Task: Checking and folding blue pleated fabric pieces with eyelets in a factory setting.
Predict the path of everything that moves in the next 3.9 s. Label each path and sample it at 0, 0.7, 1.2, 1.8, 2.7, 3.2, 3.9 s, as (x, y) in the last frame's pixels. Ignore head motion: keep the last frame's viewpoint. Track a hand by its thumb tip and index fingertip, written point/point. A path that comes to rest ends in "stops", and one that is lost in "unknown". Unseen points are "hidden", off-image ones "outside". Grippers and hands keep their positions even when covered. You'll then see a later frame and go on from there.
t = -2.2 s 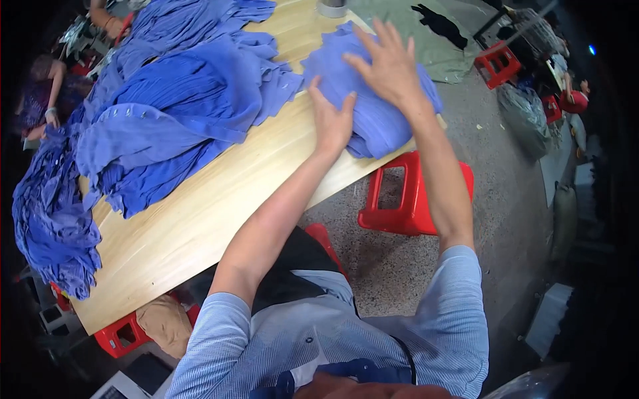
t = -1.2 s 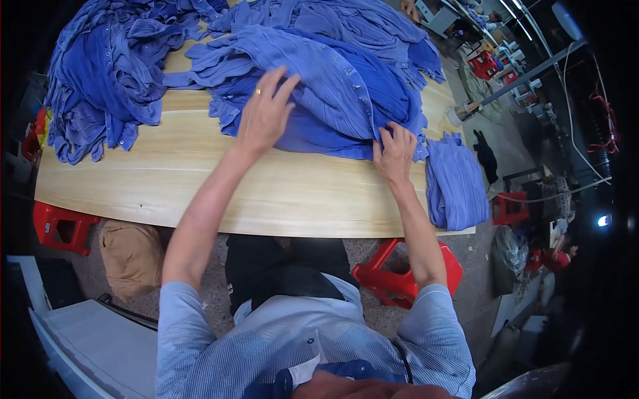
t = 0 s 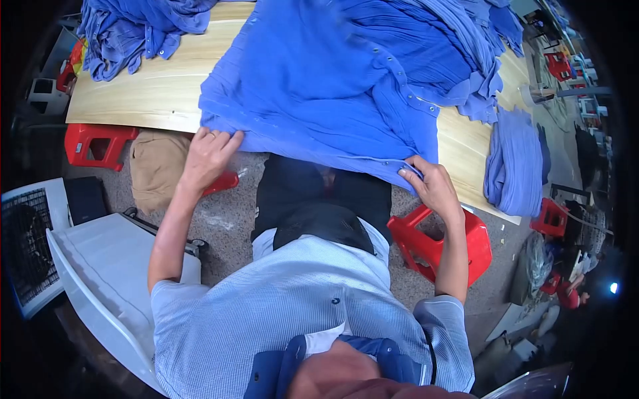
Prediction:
blue pleated garment with eyelets: (310, 90) (330, 113) (326, 108) (315, 98) (325, 98) (335, 97) (330, 86)
left hand: (229, 147)/(239, 133) (245, 128)/(237, 117) (251, 111)/(242, 102) (271, 110)/(260, 108) (381, 142)/(382, 102) (386, 79)/(390, 74) (349, 93)/(339, 78)
right hand: (403, 173)/(408, 165) (428, 163)/(426, 157) (445, 150)/(447, 147) (434, 120)/(439, 120) (435, 147)/(447, 133) (408, 155)/(415, 151) (358, 100)/(362, 100)

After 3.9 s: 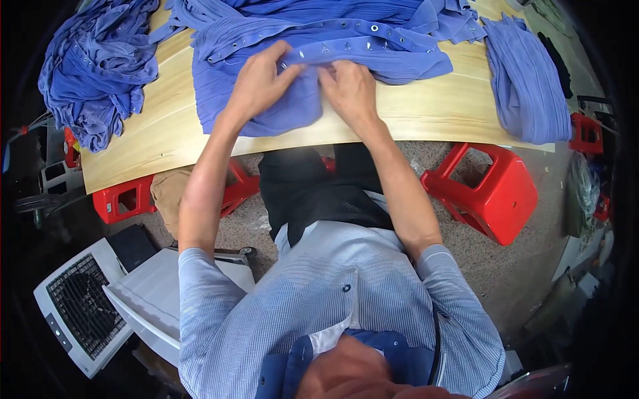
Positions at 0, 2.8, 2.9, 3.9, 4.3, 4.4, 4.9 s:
blue pleated garment with eyelets: (300, 65) (99, 148) (100, 137) (261, 120) (322, 112) (326, 111) (306, 48)
left hand: (302, 68)/(289, 57) (72, 253)/(71, 245) (71, 247)/(69, 238) (201, 187)/(197, 184) (228, 123)/(221, 99) (231, 113)/(221, 91) (183, 99)/(176, 84)

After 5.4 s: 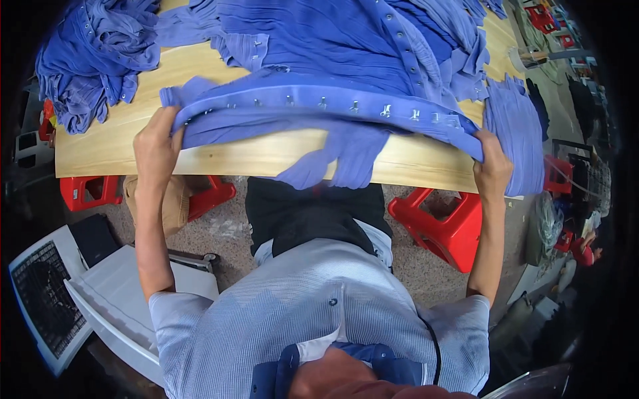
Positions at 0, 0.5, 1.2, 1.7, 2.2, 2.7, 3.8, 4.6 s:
blue pleated garment with eyelets: (324, 110) (317, 120) (322, 121) (334, 119) (323, 116) (324, 123) (301, 122) (303, 121)
left hand: (187, 125)/(184, 112) (205, 141)/(202, 116) (215, 116)/(203, 91) (237, 94)/(235, 77) (197, 85)/(192, 73) (275, 143)/(267, 128) (239, 123)/(230, 118) (230, 93)/(226, 94)
right hand: (477, 149)/(470, 133) (429, 121)/(429, 95) (429, 127)/(435, 112) (428, 121)/(432, 114) (440, 127)/(440, 119) (400, 156)/(422, 150) (285, 158)/(271, 150) (255, 150)/(243, 144)

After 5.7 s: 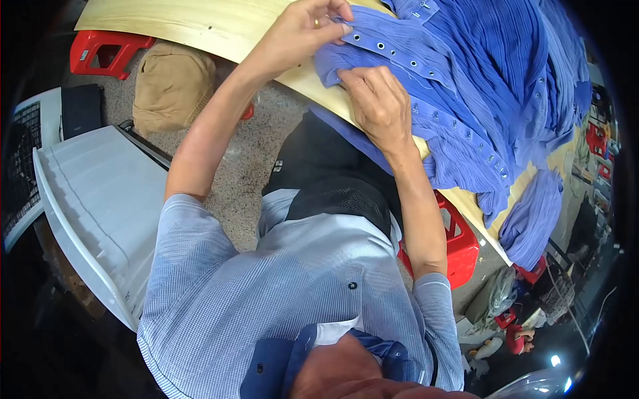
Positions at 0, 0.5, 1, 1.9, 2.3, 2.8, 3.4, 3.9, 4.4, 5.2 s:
blue pleated garment with eyelets: (424, 105) (430, 106) (436, 114) (425, 110) (432, 110) (435, 115) (430, 110) (430, 110) (422, 110) (423, 113)
left hand: (346, 35)/(349, 25) (343, 46)/(357, 35) (353, 64)/(364, 59) (311, 51)/(339, 47) (345, 63)/(359, 52) (352, 73)/(363, 60) (350, 66)/(361, 61) (338, 78)/(366, 66) (345, 84)/(350, 75) (355, 71)/(358, 67)
right hand: (353, 89)/(344, 78) (362, 78)/(365, 71) (367, 74)/(371, 71) (352, 90)/(357, 80) (359, 95)/(364, 74) (363, 91)/(364, 80) (366, 81)/(371, 74) (377, 91)/(378, 82) (371, 99)/(368, 90) (365, 90)/(371, 84)

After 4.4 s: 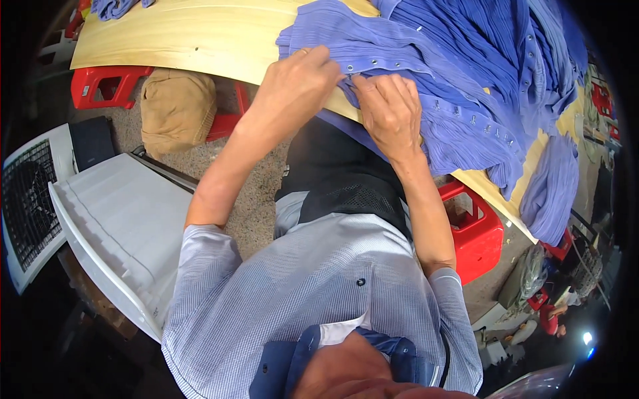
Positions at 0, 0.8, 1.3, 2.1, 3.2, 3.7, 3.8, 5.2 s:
left hand: (333, 79)/(336, 70) (341, 65)/(342, 61) (343, 66)/(345, 59) (340, 66)/(343, 60) (338, 65)/(342, 60) (343, 70)/(344, 64) (342, 67)/(343, 62) (344, 94)/(358, 78)
right hand: (362, 89)/(357, 81) (356, 82)/(359, 75) (353, 78)/(358, 71) (354, 76)/(359, 71) (355, 72)/(360, 65) (356, 70)/(361, 65) (356, 70)/(361, 65) (376, 103)/(375, 90)

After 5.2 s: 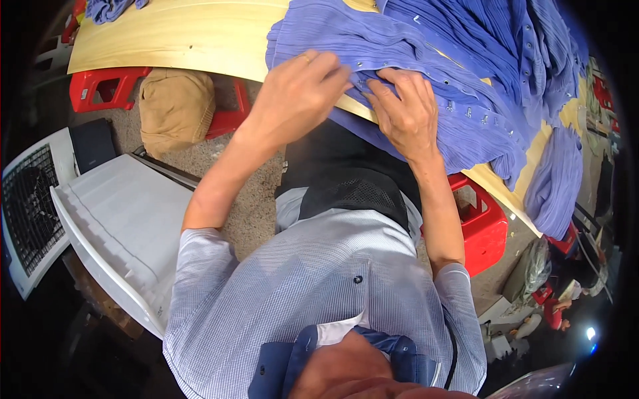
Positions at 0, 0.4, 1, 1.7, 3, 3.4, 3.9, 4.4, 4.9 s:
left hand: (342, 87)/(355, 70) (349, 76)/(357, 66) (349, 74)/(354, 66) (351, 77)/(357, 68) (374, 88)/(379, 75) (374, 79)/(379, 74) stops
right hand: (374, 95)/(373, 82) (368, 91)/(367, 81) (364, 82)/(368, 78) (367, 81)/(369, 76) (385, 104)/(389, 93) (385, 94)/(391, 86) stops

